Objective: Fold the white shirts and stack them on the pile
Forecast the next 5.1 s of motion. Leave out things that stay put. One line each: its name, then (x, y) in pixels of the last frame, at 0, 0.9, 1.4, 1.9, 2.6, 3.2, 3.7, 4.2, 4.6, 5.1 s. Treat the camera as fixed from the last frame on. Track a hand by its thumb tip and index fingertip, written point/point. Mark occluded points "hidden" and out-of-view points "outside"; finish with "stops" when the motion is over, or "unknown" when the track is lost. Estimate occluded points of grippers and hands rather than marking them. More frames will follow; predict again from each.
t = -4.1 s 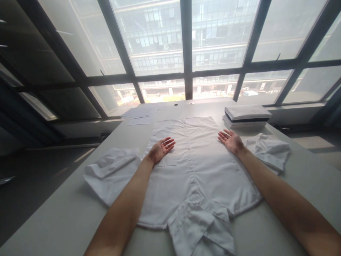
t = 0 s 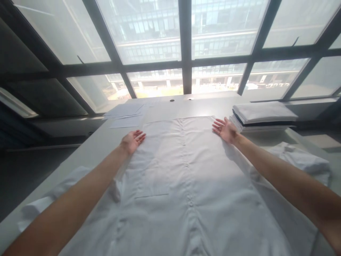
left hand: (138, 135)/(140, 131) (129, 179)/(135, 172) (149, 192)/(157, 180) (149, 193)/(156, 179) (148, 192)/(153, 182) (148, 190)/(153, 186) (149, 192)/(154, 185) stops
right hand: (224, 119)/(215, 119) (257, 162)/(244, 155) (238, 175)/(222, 178) (243, 177)/(231, 178) (247, 180)/(235, 180) (241, 178)/(233, 174) (255, 171)/(239, 164) (256, 172)/(233, 165) (253, 171)/(240, 168) (291, 170)/(289, 168)

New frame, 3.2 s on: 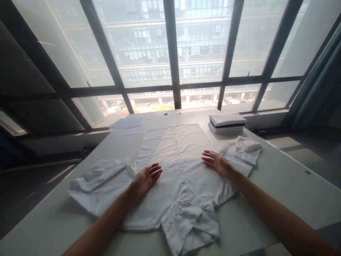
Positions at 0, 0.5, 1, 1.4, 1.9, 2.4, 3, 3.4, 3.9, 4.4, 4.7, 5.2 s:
left hand: (153, 167)/(156, 165) (154, 168)/(157, 164) (154, 168)/(157, 164) (154, 167)/(157, 163) (154, 168)/(157, 163) (153, 168)/(157, 162) (153, 168)/(157, 162) (182, 160)/(185, 158) (205, 153)/(207, 157) (182, 144)/(180, 141) (159, 141)/(156, 142) unknown
right hand: (209, 153)/(205, 152) (217, 150)/(209, 148) (217, 149)/(205, 148) (214, 148)/(209, 148) (239, 149)/(239, 148) (241, 158)/(244, 155) (245, 155)/(245, 156) (236, 139)/(236, 141) (204, 161)/(201, 162) (240, 141)/(236, 142) (229, 145)/(225, 148) (218, 149)/(213, 146)

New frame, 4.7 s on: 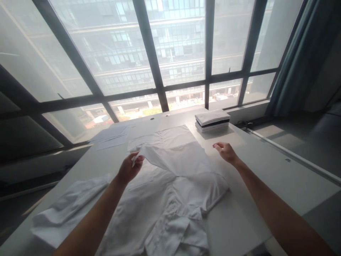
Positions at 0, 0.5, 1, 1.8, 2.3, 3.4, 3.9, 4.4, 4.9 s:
right hand: (215, 145)/(212, 148) (205, 150)/(201, 148) (201, 149)/(199, 148) (206, 149)/(204, 150) (223, 185)/(217, 167) (208, 144)/(201, 144) (213, 140)/(206, 139) (215, 140)/(206, 140) (213, 163)/(205, 166)

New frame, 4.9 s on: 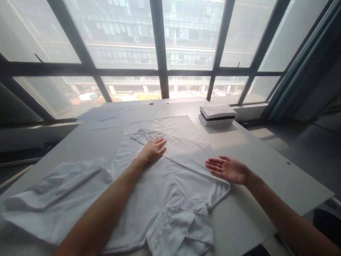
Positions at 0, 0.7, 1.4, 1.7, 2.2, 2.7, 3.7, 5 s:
left hand: (165, 148)/(167, 142) (164, 148)/(167, 142) (164, 149)/(167, 142) (164, 149)/(167, 142) (165, 149)/(167, 142) (164, 149)/(166, 142) (149, 143)/(147, 139) (149, 143)/(146, 140)
right hand: (218, 159)/(209, 160) (207, 141)/(198, 143) (219, 134)/(208, 133) (211, 139)/(202, 139) stops

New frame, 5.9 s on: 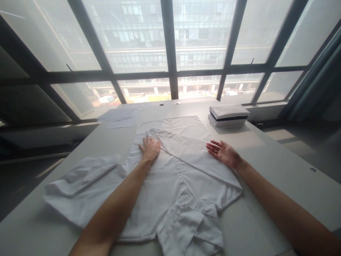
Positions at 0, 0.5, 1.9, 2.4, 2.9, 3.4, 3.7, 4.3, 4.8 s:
left hand: (157, 141)/(154, 138) (156, 140)/(150, 133) (167, 143)/(164, 137) stops
right hand: (219, 141)/(212, 140) (219, 141)/(212, 140) (220, 139)/(211, 137) (233, 137)/(226, 134) (236, 137)/(229, 134) (236, 137)/(229, 134) (237, 137)/(228, 134) (226, 137)/(212, 139) (237, 137)/(227, 134)

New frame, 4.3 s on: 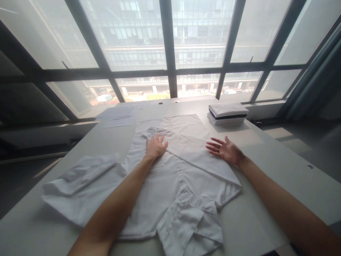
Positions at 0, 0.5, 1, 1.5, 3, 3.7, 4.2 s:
right hand: (225, 136)/(212, 137) (236, 135)/(227, 132) (223, 136)/(208, 140) (236, 135)/(228, 132) (236, 135)/(228, 132) (236, 134)/(226, 131) (222, 138)/(214, 139)

